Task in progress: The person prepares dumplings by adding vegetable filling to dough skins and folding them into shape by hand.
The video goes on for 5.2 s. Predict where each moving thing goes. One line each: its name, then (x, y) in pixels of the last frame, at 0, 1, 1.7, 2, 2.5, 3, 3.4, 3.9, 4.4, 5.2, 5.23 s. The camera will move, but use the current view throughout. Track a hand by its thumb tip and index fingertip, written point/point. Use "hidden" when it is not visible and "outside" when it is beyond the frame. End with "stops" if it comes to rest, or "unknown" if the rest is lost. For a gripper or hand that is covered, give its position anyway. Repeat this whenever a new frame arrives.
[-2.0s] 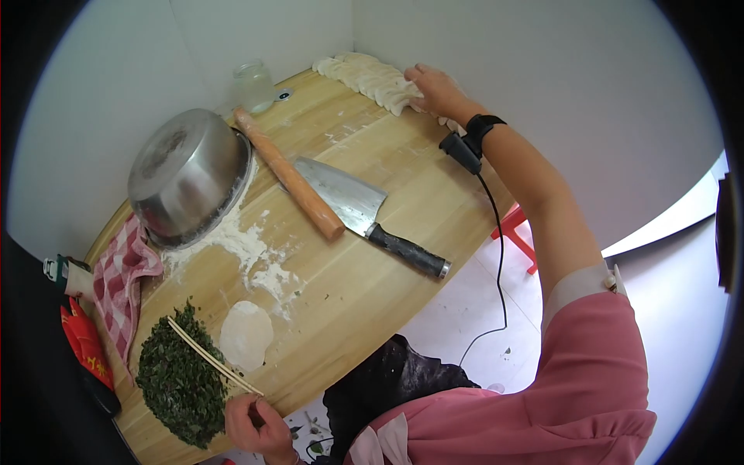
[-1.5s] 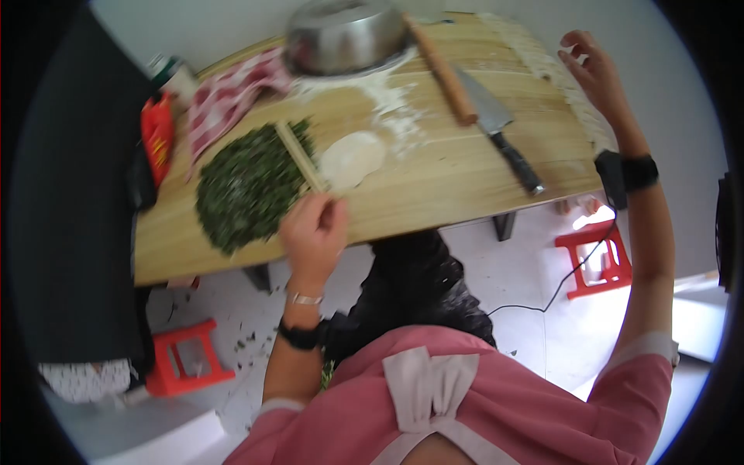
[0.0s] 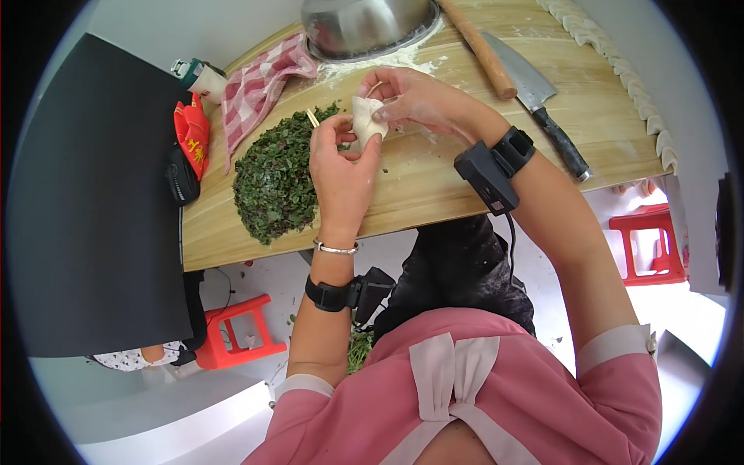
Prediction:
pair of wooden chopsticks: (314, 120) (314, 120) (333, 163) (324, 162) (334, 89) (337, 123) (340, 103) (323, 107) (332, 86) (357, 78) (359, 78)
white dumpling dough skin: (366, 121) (297, 128) (232, 180) (229, 200) (230, 214) (242, 205) (251, 198) (287, 166) (277, 165) (259, 179) (259, 179)
white dumpling dough skin: (372, 119) (384, 93) (377, 141) stops
left hand: (372, 136)/(354, 121) (264, 144)/(279, 123) (203, 205)/(213, 166) (202, 225)/(214, 188) (203, 236)/(216, 201) unknown
right hand: (374, 118)/(363, 99) (390, 75)/(371, 63) (348, 172)/(336, 169) (341, 178)/(338, 173) (317, 87)/(310, 93) (338, 91)/(332, 106) (343, 76)/(336, 90) (337, 71)/(325, 84) (357, 46)/(339, 56) (364, 48)/(353, 65) (365, 49)/(354, 65)

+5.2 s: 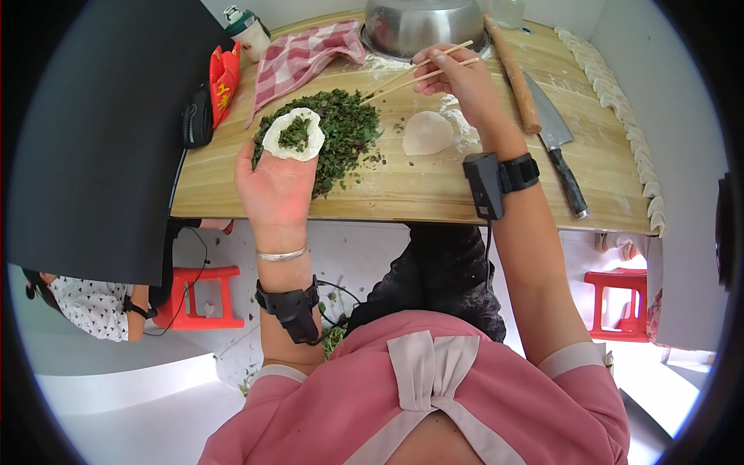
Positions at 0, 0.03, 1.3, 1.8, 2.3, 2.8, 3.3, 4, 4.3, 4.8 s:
pair of wooden chopsticks: (418, 73) (419, 75) (398, 75) (389, 80) (383, 115) (354, 142) stops
white dumpling dough skin: (294, 135) (294, 135) (324, 132) (322, 131) (307, 134) (305, 133) (323, 132) (336, 132) (333, 129) (328, 126)
left hand: (250, 139)/(284, 114) (250, 139)/(284, 114) (281, 126)/(318, 108) (283, 125)/(314, 104) (267, 133)/(296, 111) (287, 129)/(298, 110) (296, 126)/(319, 106) (350, 132)/(350, 116) (345, 129)/(346, 114) (321, 125)/(326, 112)
right hand: (432, 51)/(416, 62) (432, 52)/(417, 62) (417, 51)/(398, 62) (414, 54)/(395, 64) (368, 112)/(358, 104) (359, 140)/(352, 134) (350, 143)/(345, 130) (351, 125)/(358, 116) (353, 123)/(356, 114) (362, 127)/(368, 101)

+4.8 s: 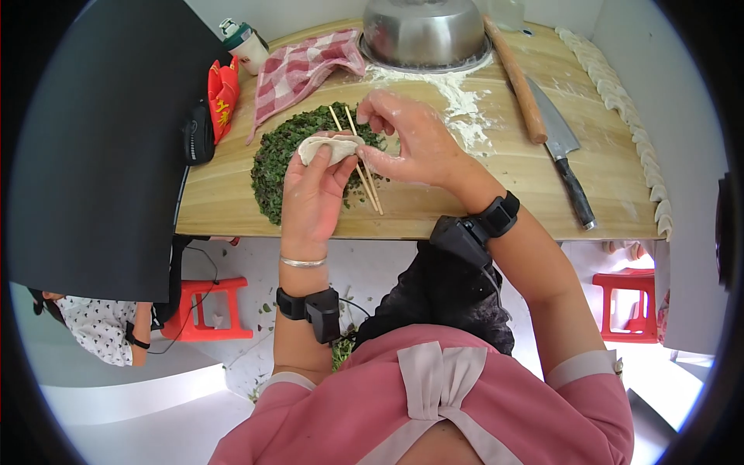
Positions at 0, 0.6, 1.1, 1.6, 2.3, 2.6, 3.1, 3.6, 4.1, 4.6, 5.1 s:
white dumpling dough skin: (330, 148) (324, 152) (326, 158) (327, 163) (330, 170) (329, 169) (335, 167) (347, 180) (352, 183) (354, 147) (337, 172)
left hand: (323, 147)/(327, 132) (317, 151)/(320, 135) (321, 158)/(325, 144) (329, 160)/(330, 147) (335, 170)/(340, 156) (333, 169)/(334, 156) (328, 164)/(330, 149) (338, 171)/(342, 159) (342, 174)/(345, 161) (360, 169)/(345, 136) (353, 176)/(310, 121)
right hand: (365, 149)/(371, 121) (356, 158)/(370, 147) (352, 170)/(376, 156) (348, 167)/(361, 157) (350, 181)/(371, 166) (348, 181)/(359, 169) (347, 170)/(362, 161) (350, 173)/(360, 163) (352, 173)/(358, 157) (352, 157)/(366, 150) (355, 168)/(372, 153)

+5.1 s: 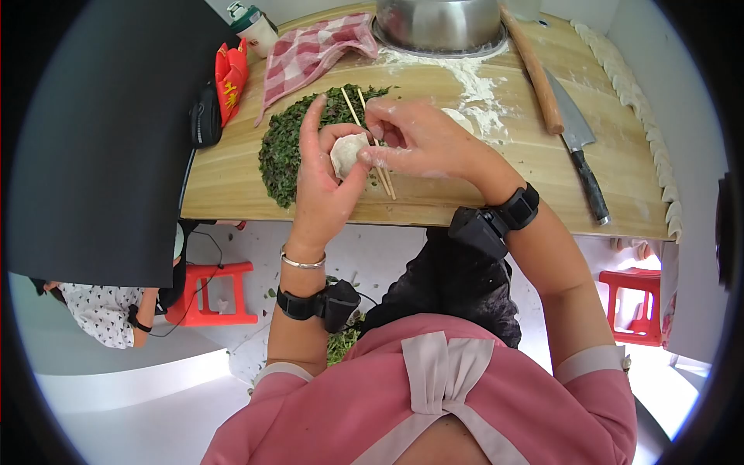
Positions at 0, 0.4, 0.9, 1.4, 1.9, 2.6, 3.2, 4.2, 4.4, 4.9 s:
white dumpling dough skin: (350, 153) (353, 159) (353, 162) (348, 163) (358, 170) (366, 148) (371, 163) (385, 185) (379, 172) (373, 171)
left hand: (367, 158)/(323, 100) (368, 164)/(330, 96) (354, 169)/(359, 151) (349, 171)/(355, 155) (344, 160)/(354, 155) (336, 141)/(360, 120) (361, 142)/(374, 139) (384, 165)/(393, 157) (373, 153)/(384, 146) (363, 150)/(378, 144)
right hand: (369, 150)/(387, 135) (372, 162)/(387, 154) (370, 177)/(405, 154) (366, 174)/(378, 160) (362, 169)/(369, 158) (369, 130)/(381, 129) (371, 141)/(381, 135) (368, 146)/(389, 142) (373, 120)/(395, 130) (362, 141)/(376, 137)

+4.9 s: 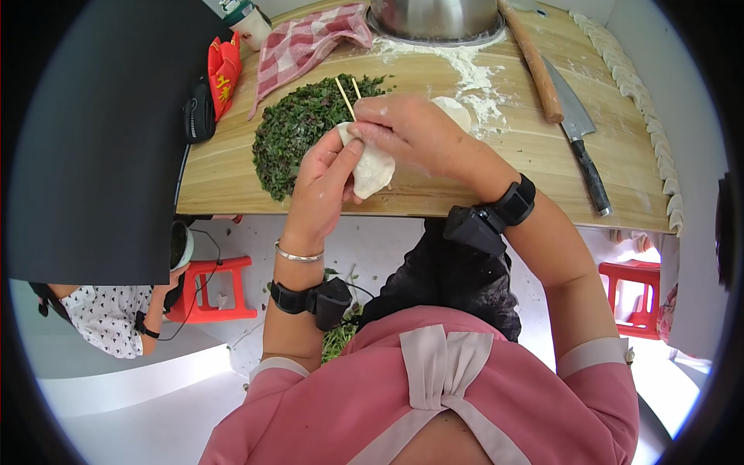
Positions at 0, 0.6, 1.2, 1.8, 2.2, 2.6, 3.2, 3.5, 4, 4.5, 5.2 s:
white dumpling dough skin: (369, 163) (358, 151) (354, 151) (355, 145) (351, 146) (355, 151) (342, 124) (337, 118) (351, 123) (364, 108) (371, 160)
left hand: (357, 141)/(373, 134) (347, 135)/(355, 130) (354, 144)/(357, 139) (356, 143)/(362, 137) (352, 142)/(362, 138) (350, 137)/(368, 135) (352, 133)/(351, 114) (343, 122)/(341, 103) (347, 129)/(336, 108) (337, 129)/(341, 135) (360, 150)/(348, 159)
right hand: (356, 132)/(371, 128) (367, 129)/(383, 128) (369, 129)/(385, 130) (366, 131)/(380, 130) (370, 131)/(386, 136) (364, 125)/(379, 128) (368, 121)/(381, 129) (364, 123)/(376, 125) (364, 127)/(365, 107) (372, 117)/(359, 103) (379, 172)/(373, 141)

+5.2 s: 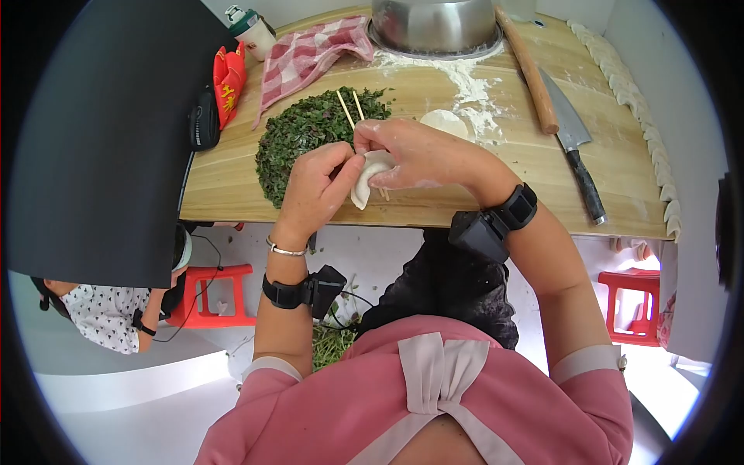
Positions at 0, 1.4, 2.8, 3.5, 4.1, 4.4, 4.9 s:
white dumpling dough skin: (370, 171) (359, 160) (362, 154) (359, 143) (355, 140) (343, 147) (351, 158)
left hand: (359, 161)/(347, 170) (334, 159)/(333, 182) (334, 161)/(340, 183) (332, 160)/(343, 176) (340, 159)/(357, 156) (341, 153)/(355, 139) (325, 157)/(346, 147)
right hand: (377, 182)/(372, 153) (362, 172)/(361, 152) (369, 165)/(366, 149) (364, 153)/(366, 136) (366, 150)/(367, 127) (360, 150)/(364, 132) (365, 140)/(373, 138)

